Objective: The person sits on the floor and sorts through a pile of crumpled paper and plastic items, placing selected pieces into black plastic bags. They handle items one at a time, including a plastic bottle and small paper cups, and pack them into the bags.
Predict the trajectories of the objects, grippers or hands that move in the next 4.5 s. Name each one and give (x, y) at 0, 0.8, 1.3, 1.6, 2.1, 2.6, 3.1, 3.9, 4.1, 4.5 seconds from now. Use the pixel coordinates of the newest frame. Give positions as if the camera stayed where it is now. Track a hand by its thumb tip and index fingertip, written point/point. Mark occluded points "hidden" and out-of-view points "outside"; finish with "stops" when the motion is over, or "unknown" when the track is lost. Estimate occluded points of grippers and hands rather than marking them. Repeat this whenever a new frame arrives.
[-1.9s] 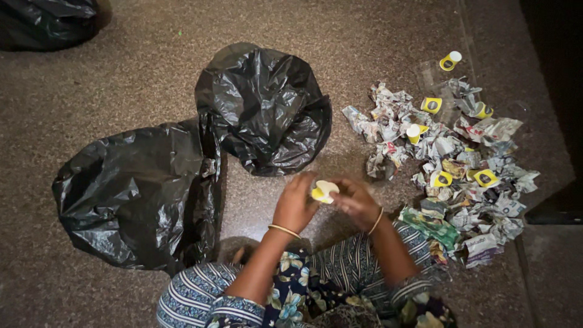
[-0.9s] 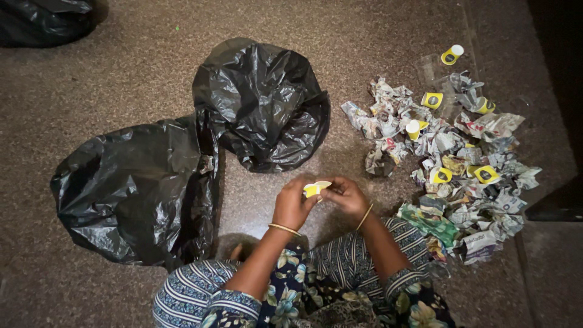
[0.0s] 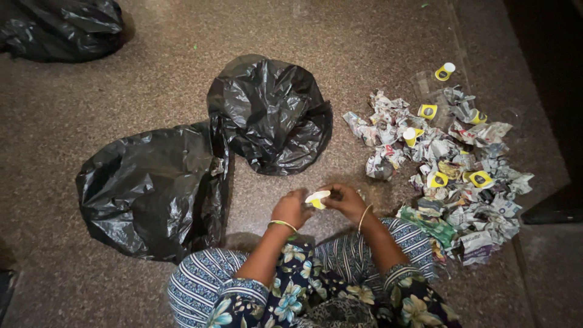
yellow paper cup: (317, 200) (318, 202) (319, 207) (317, 208) (317, 208) (318, 207) (315, 206) (315, 198) (314, 194) (338, 170)
left hand: (312, 211)/(306, 191) (300, 221)/(302, 215) (302, 213)/(299, 201) (305, 219)/(301, 204) (303, 213)/(300, 202) (315, 221)/(306, 191) (322, 215)/(309, 191) (318, 202)/(310, 195) (316, 200)/(310, 188) (304, 185)/(292, 170)
right hand: (324, 200)/(320, 193) (320, 207)/(315, 194) (317, 208)/(313, 196) (317, 208)/(313, 194) (317, 208)/(316, 196) (317, 207)/(317, 196) (316, 203)/(314, 196) (318, 201)/(312, 192) (320, 199)/(314, 187) (344, 177)/(344, 163)

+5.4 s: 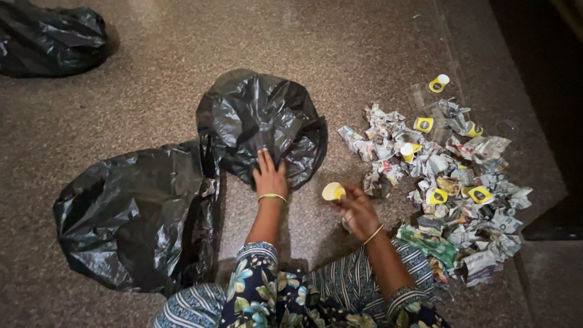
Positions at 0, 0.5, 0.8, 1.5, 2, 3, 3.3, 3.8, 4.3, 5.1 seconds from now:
crumpled newspaper piece: (347, 224) (347, 224) (347, 224) (347, 224) (347, 224) (347, 224) (341, 225) (333, 226) (306, 235) (304, 231)
left hand: (281, 174)/(280, 162) (260, 140)/(259, 135) (256, 135)/(256, 125) (252, 132)/(263, 108) (270, 151)/(277, 140) (280, 225)/(280, 207) (281, 223)/(280, 207) (289, 225)/(293, 209) (308, 234)/(298, 203) (300, 225)/(298, 208)
right hand: (342, 196)/(340, 184) (341, 197)/(338, 184) (338, 203)/(335, 193) (309, 209)/(306, 199) (315, 218)/(312, 210) (355, 202)/(357, 192) (344, 221)/(339, 212) (333, 223)/(332, 211) (326, 217)/(320, 206) (323, 212)/(319, 211)

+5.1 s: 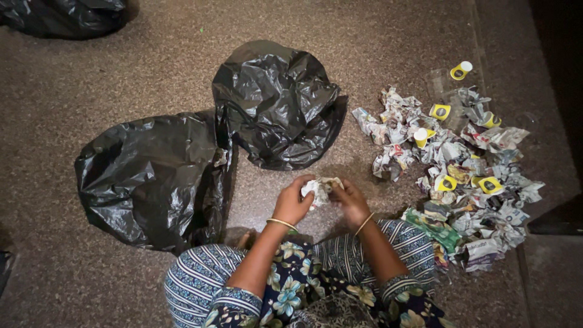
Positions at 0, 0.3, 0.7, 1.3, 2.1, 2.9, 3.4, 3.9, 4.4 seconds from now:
crumpled newspaper piece: (322, 190) (319, 187) (315, 187) (311, 185) (322, 193) (315, 209) stops
left hand: (312, 193)/(312, 177) (306, 182)/(308, 177) (295, 175)/(300, 172) (287, 174)/(289, 166) (302, 195)/(319, 176) (359, 312)/(363, 283) (348, 325)/(349, 294) (345, 324)/(349, 298) (335, 284)/(341, 264)
right hand: (334, 185)/(330, 183) (338, 182)/(335, 179) (334, 189)/(331, 175) (334, 190)/(338, 174) (339, 188)/(334, 176) (329, 209)/(323, 196) (328, 211)/(322, 198) (326, 210)/(319, 198) (328, 211)/(316, 198)

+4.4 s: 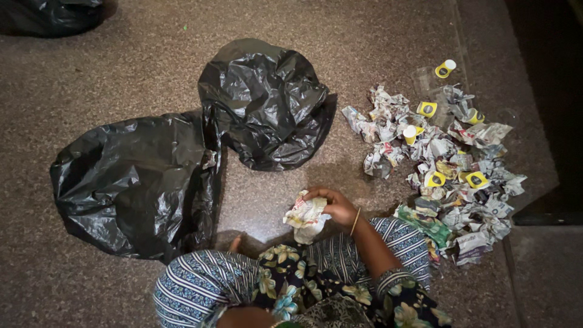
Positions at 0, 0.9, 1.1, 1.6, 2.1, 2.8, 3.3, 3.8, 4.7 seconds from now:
crumpled newspaper piece: (307, 216) (321, 193) (313, 201) (312, 194) (312, 198) (317, 171) (317, 185) (309, 175) (311, 195)
left hand: (330, 292)/(336, 271) (292, 182)/(276, 169) (302, 186)/(289, 172) (293, 185)/(292, 186) (279, 179)/(280, 174) (295, 182)/(277, 172) (290, 190)/(275, 172) (272, 175)/(272, 175) (290, 184)/(286, 182)
right hand: (319, 213)/(307, 201) (326, 194)/(321, 192) (322, 199)/(318, 188) (321, 192)/(314, 187) (332, 184)/(328, 179) (349, 172)/(342, 169) (352, 171)/(346, 167) (344, 180)/(340, 186) (350, 177)/(365, 165)

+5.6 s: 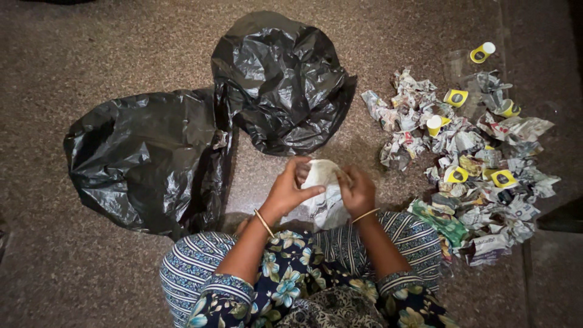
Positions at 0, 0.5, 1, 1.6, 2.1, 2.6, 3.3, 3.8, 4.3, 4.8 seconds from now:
crumpled newspaper piece: (324, 192) (326, 190) (322, 189) (318, 185) (328, 183) (339, 163) (317, 173) (343, 159) (342, 161) (338, 168)
left hand: (322, 191)/(308, 160) (323, 195)/(312, 164) (312, 182)/(303, 167) (296, 164)/(289, 162) (284, 159)/(280, 155) (293, 161)/(280, 150) (301, 170)/(296, 156) (269, 161)/(263, 151) (244, 158)/(219, 134) (235, 160)/(219, 148)
right hand: (339, 174)/(342, 173) (343, 170)/(346, 172) (347, 167)/(349, 169) (353, 165)/(354, 166) (364, 163)/(364, 166) (373, 162)/(374, 158) (334, 178)/(333, 165) (360, 167)/(365, 157) stops

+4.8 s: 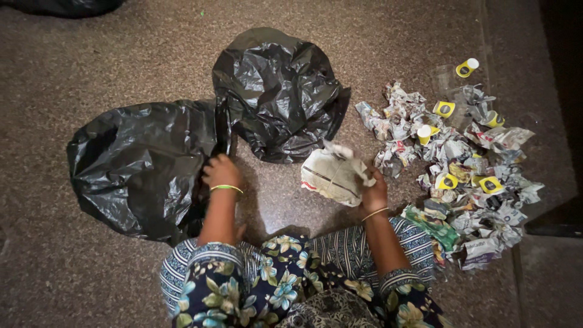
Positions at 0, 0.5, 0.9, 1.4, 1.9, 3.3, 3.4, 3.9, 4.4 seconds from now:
large black plastic bag: (151, 169) (153, 168) (153, 168) (153, 168) (153, 168) (147, 161) (148, 163) (133, 175) (143, 184)
crumpled newspaper piece: (335, 174) (320, 189) (325, 191) (321, 192) (322, 203) (333, 188) (322, 184) (219, 166) hidden
left hand: (234, 167)/(219, 155) (308, 173)/(284, 149) (317, 196)/(313, 171) (308, 190)/(310, 177) (320, 203)/(315, 163) (185, 154)/(182, 141) (176, 156)/(174, 140) (168, 190)/(166, 143) (169, 194)/(156, 139)
right hand: (359, 172)/(361, 167) (339, 185)/(338, 182) (334, 186)/(327, 180) (329, 187)/(331, 166) (314, 201)/(314, 182) (331, 187)/(334, 181) (319, 185)/(322, 178) (210, 171)/(222, 156) (210, 179)/(207, 164)

